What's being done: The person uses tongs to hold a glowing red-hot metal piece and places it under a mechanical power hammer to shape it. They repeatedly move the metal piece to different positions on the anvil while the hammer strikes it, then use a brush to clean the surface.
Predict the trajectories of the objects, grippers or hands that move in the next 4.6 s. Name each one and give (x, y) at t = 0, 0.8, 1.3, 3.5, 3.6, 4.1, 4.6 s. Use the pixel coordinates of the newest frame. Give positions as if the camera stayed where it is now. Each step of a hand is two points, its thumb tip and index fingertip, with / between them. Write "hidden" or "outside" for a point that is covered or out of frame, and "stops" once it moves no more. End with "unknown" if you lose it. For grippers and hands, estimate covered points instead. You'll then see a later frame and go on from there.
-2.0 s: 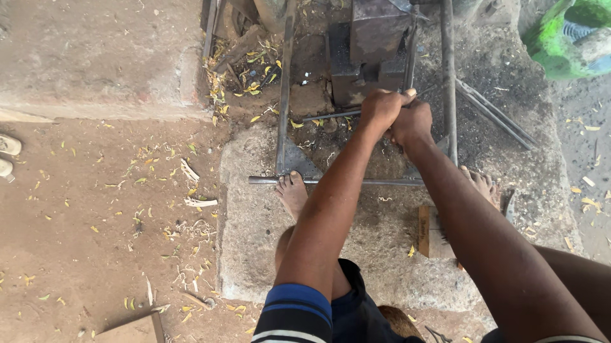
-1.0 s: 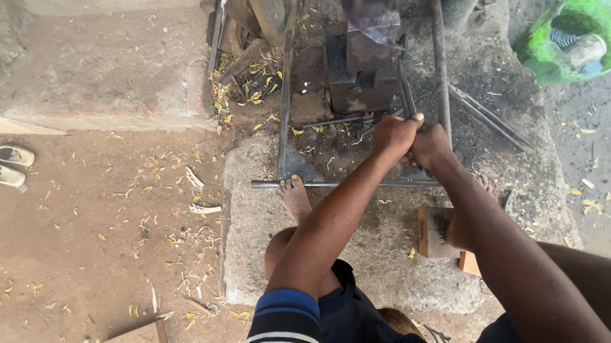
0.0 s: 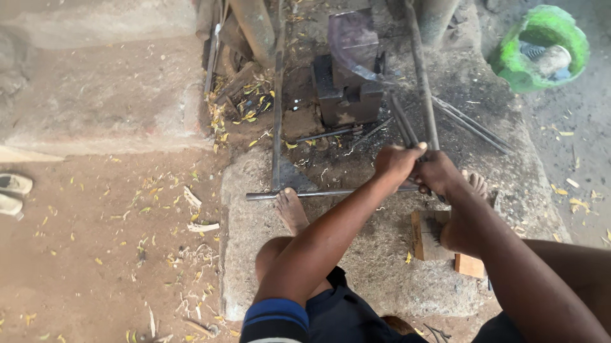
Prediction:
long iron tongs: (405, 130) (323, 142) (353, 124) hidden hidden (372, 120) (369, 115)
curved metal sickle blade: (344, 55) (283, 58) (355, 50) hidden hidden (358, 56) (359, 51)
left hand: (421, 147)/(416, 161) (333, 135)/(337, 145) (373, 134)/(368, 153) (307, 172)/(310, 178) (333, 149)/(335, 154) (389, 134)/(385, 140) (386, 134)/(381, 133)
right hand: (411, 165)/(411, 172) (349, 174)/(353, 189) (355, 172)/(359, 170) unknown

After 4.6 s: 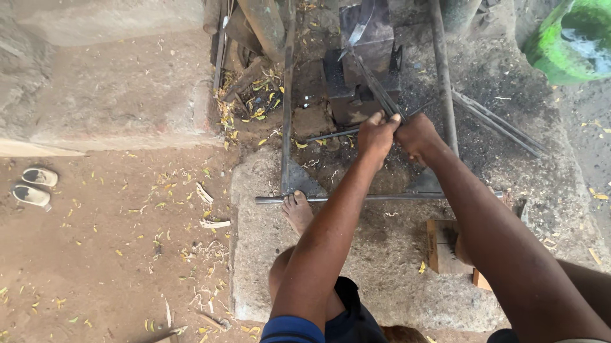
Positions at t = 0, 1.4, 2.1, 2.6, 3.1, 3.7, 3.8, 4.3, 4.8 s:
long iron tongs: (380, 93) (331, 109) (319, 126) (313, 129) (314, 139) (322, 137) (321, 137) (326, 128) (346, 114)
curved metal sickle blade: (367, 18) (339, 29) (340, 38) (337, 42) (334, 53) (345, 49) (346, 49) (350, 48) (357, 37)
left hand: (398, 115)/(393, 114) (338, 116)/(345, 128) (321, 128)/(325, 137) (314, 132)/(318, 140) (314, 147)/(318, 153) (320, 149)/(326, 152) (320, 148)/(327, 150) (331, 139)/(336, 143) (355, 125)/(358, 130)
right hand: (397, 137)/(404, 148) (344, 163)/(349, 168) (316, 170)/(326, 173) (306, 177)/(319, 179) (308, 192)/(324, 188) (314, 197)/(327, 188) (315, 193)/(330, 182) (332, 178)/(337, 182) (359, 160)/(360, 159)

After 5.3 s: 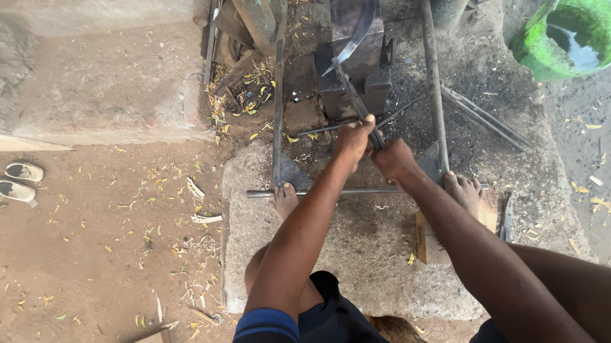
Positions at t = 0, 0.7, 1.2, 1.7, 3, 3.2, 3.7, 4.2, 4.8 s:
long iron tongs: (359, 104) (369, 103) (377, 96) (373, 91) (365, 100) (364, 101) (358, 105) (350, 111) (334, 119)
curved metal sickle blade: (361, 30) (365, 25) (365, 29) (362, 22) (361, 30) (362, 28) (360, 30) (360, 32) (353, 43)
left hand: (369, 118)/(374, 129) (394, 125)/(392, 133) (403, 117)/(401, 127) (400, 108)/(399, 121) (383, 110)/(382, 120) (381, 110)/(380, 122) (372, 114)/(372, 126) (362, 122)/(365, 132) (343, 134)/(347, 141)
right hand: (370, 152)/(380, 166) (382, 150)/(390, 157) (393, 144)/(400, 151) (393, 138)/(402, 142) (388, 149)/(397, 157) (385, 149)/(394, 158) (376, 153)/(384, 161) (361, 156)/(369, 164) (340, 163)/(345, 171)

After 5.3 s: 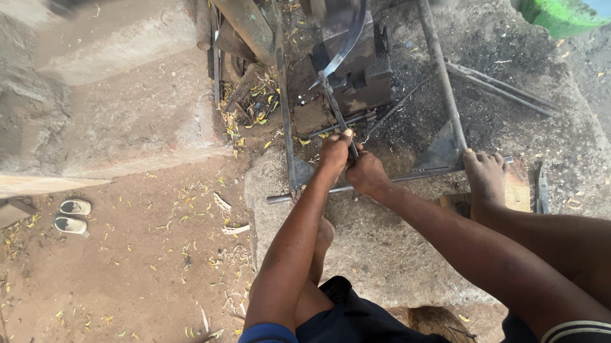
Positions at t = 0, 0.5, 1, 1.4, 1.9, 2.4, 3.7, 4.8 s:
long iron tongs: (339, 115) (337, 121) (340, 130) (345, 119) (349, 110) (352, 104) (361, 85) (366, 84)
curved metal sickle blade: (352, 36) (354, 37) (355, 42) (353, 35) (355, 34) (352, 30) (342, 20) (355, 16)
left hand: (349, 136)/(355, 138) (347, 136)/(353, 144) (350, 149)/(354, 151) (359, 136)/(361, 138) (365, 125)/(365, 129) (367, 115)/(367, 121) (376, 90)/(380, 100) (380, 93)/(385, 102)
right hand: (347, 163)/(353, 166) (344, 167)/(351, 169) (357, 179)/(357, 178) (359, 161)/(364, 168) (370, 155)/(372, 160) (375, 145)/(380, 151) (381, 121)/(391, 133) (379, 126)/(389, 134)

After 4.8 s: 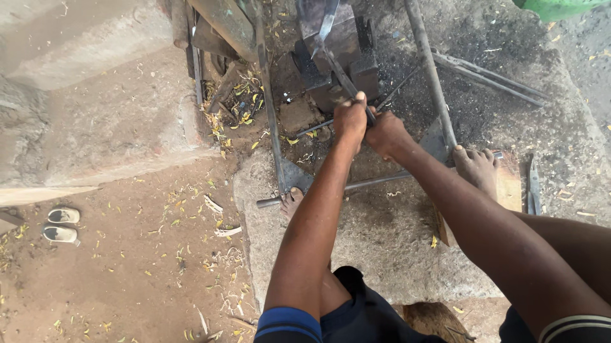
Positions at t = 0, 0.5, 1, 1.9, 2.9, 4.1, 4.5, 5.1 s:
long iron tongs: (347, 85) (343, 92) (338, 100) (324, 112) (319, 122) (318, 131) (312, 149) (324, 112)
curved metal sickle blade: (330, 12) (332, 14) (329, 22) (326, 28) (328, 34) (325, 40) (311, 55) (310, 35)
left hand: (364, 94)/(370, 102) (356, 102)/(363, 108) (352, 111)/(357, 120) (335, 129)/(341, 138) (326, 140)/(333, 145) (326, 154)/(332, 155) (326, 162)/(329, 166) (345, 127)/(347, 130)
right hand: (364, 130)/(375, 136) (353, 137)/(366, 138) (346, 147)/(358, 145) (328, 164)/(346, 155) (319, 176)/(339, 163) (324, 188)/(336, 180) (332, 190)/(337, 186) (349, 157)/(355, 163)

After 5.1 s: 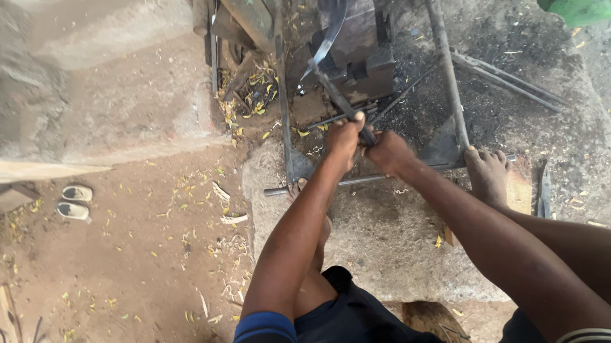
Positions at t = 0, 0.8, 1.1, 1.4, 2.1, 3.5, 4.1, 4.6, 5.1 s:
long iron tongs: (342, 103) (350, 83) (342, 97) (332, 99) (327, 108) (369, 98) (369, 89) (375, 76) (380, 71)
curved metal sickle blade: (335, 25) (330, 19) (327, 21) (323, 22) (325, 21) (370, 10) (364, 7) (366, 0) (360, 1)
left hand: (362, 119)/(363, 122) (369, 92)/(370, 97) (361, 106)/(364, 111) (351, 110)/(356, 117) (343, 123)/(349, 124) (385, 116)/(389, 121) (386, 107)/(391, 112) (397, 90)/(403, 102) (401, 81)/(404, 98)
right hand: (364, 150)/(369, 156) (376, 127)/(385, 135) (369, 140)/(377, 147) (359, 147)/(369, 152) (348, 151)/(353, 157) (384, 147)/(389, 153) (386, 141)/(394, 151) (397, 130)/(407, 143) (405, 122)/(411, 132)

